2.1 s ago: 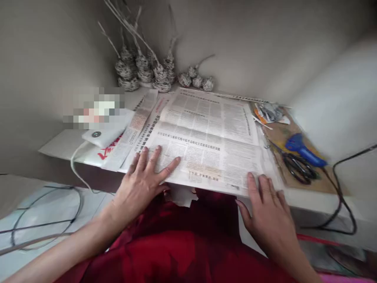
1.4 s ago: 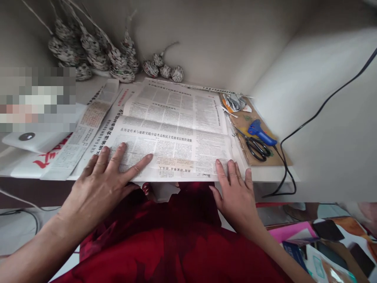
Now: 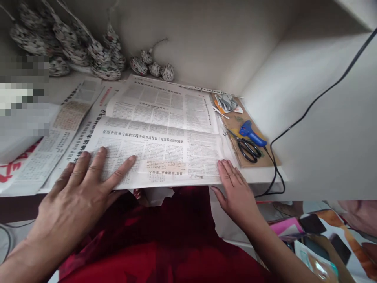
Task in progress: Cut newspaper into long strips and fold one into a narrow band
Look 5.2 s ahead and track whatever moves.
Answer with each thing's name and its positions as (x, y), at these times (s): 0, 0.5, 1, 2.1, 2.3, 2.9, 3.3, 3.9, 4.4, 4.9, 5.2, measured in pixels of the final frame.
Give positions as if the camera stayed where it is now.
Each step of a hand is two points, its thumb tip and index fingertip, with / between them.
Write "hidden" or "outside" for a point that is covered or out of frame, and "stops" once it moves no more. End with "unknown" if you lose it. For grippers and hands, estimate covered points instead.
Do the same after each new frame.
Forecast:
left hand: (122, 188)/(133, 161) (146, 194)/(150, 158) (147, 213)/(138, 159) (150, 183)/(151, 166) (154, 184)/(154, 167) (193, 171)/(190, 159) (203, 176)/(191, 159) (205, 178)/(193, 161) (206, 175)/(193, 159) (204, 177)/(191, 160) (202, 178)/(190, 161)
right hand: (213, 184)/(218, 161) (214, 183)/(220, 161) (212, 184)/(218, 161) (216, 178)/(211, 166) (217, 175)/(209, 166) (214, 175)/(206, 171) (217, 178)/(207, 173) (236, 163)/(233, 171) (219, 173)/(223, 183) (246, 152)/(247, 146) (253, 153)/(252, 147)

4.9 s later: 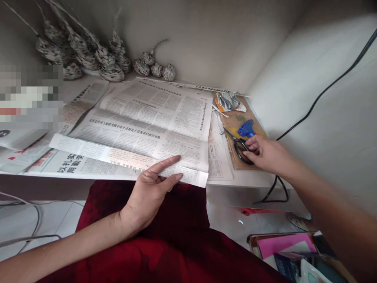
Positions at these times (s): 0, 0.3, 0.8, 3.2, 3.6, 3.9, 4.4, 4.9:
black-handled scissors: (241, 147) (247, 146) (257, 187) (229, 180) (228, 180) (226, 179) (221, 178) (223, 178)
right hand: (244, 153)/(245, 146) (248, 153)/(248, 147) (251, 189)/(242, 197) (223, 193)/(224, 192) (220, 191)/(225, 192) (218, 191)/(221, 191) (209, 186)/(216, 191) (211, 190)/(220, 189)

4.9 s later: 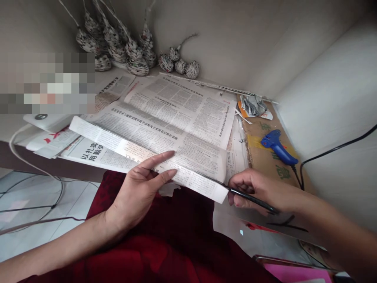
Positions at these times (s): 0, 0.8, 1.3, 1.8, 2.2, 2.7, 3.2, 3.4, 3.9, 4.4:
large newspaper sheet: (169, 124) (167, 123) (167, 123) (164, 123) (164, 123) (165, 123) (164, 122) (164, 122) (162, 123) (160, 122)
black-handled scissors: (240, 193) (228, 189) (226, 182) (218, 180) (218, 182) (209, 177) (208, 178) (207, 176) (199, 175) (197, 176)
left hand: (180, 170)/(174, 152) (179, 172)/(174, 153) (180, 173)/(175, 153) (178, 173)/(175, 153) (169, 166)/(167, 149) (164, 162)/(161, 146) (163, 162)/(161, 146) (163, 163)/(161, 146) (161, 163)/(160, 147) (142, 159)/(142, 141)
right hand: (227, 205)/(235, 204) (217, 202)/(226, 200) (223, 194)/(228, 195) (206, 189)/(213, 195) (206, 197)/(222, 193) (196, 189)/(210, 188) (197, 192)/(213, 190) (193, 189)/(204, 188) (184, 186)/(200, 186) (182, 191)/(197, 186)

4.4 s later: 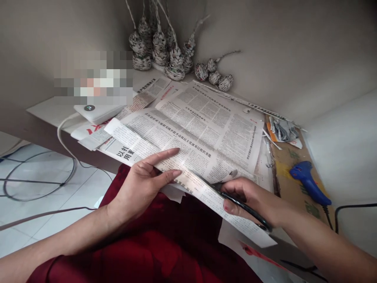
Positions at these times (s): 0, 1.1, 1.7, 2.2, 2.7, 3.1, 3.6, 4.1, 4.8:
large newspaper sheet: (201, 137) hidden (191, 132) stops
black-handled scissors: (231, 200) (215, 190) (213, 191) (205, 187) (205, 187) (202, 185) (197, 181) (200, 181) (191, 179)
right hand: (218, 214)/(226, 209) (197, 202)/(210, 200) (194, 201)/(209, 199) (187, 197)/(208, 195) (188, 203)/(206, 197) (186, 198)/(207, 193) (177, 191)/(199, 189) (183, 194)/(202, 188) (175, 190)/(198, 185)

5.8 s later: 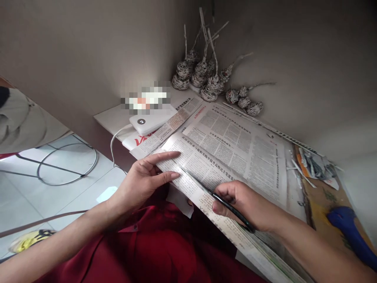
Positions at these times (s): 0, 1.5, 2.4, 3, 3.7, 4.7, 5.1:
large newspaper sheet: hidden (232, 160) (233, 158) (232, 157) (233, 157) (234, 169) (234, 169)
black-handled scissors: (223, 202) (210, 194) (203, 190) (198, 186) (193, 181) (240, 215) (318, 205)
long newspaper strip: hidden hidden hidden hidden hidden (215, 213) (243, 224)
right hand: (207, 211)/(221, 212) (192, 205)/(214, 201) (184, 200)/(209, 196) (178, 198)/(204, 190) (175, 191)/(201, 186) (211, 219)/(211, 206) (287, 193)/(267, 194)

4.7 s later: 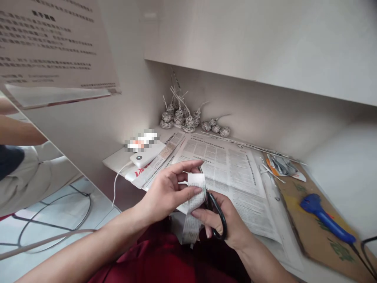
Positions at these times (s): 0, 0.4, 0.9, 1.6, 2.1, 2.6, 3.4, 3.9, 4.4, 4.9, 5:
black-handled scissors: (214, 208) (244, 182) (269, 160) (239, 168) (234, 171) (222, 182) (225, 177) stops
long newspaper strip: (193, 206) (210, 207) (219, 179) (223, 160) (210, 145) (201, 139) (204, 141) (203, 144) (205, 143) stops
left hand: (203, 189)/(202, 162) (216, 165)/(221, 168) (215, 187)/(208, 188) (234, 152)/(232, 153) (216, 143)/(215, 144) (202, 133)/(201, 133) (207, 138)/(208, 139) (206, 139)/(205, 139) unknown
right hand: (193, 212)/(196, 208) (224, 179)/(223, 186) (264, 146)/(258, 153) (234, 162)/(227, 169) (223, 167)/(223, 174) (223, 171)/(212, 189) (227, 165)/(212, 181) (223, 168)/(211, 183) (228, 168)/(209, 183) (225, 170)/(213, 187) (229, 167)/(212, 185)

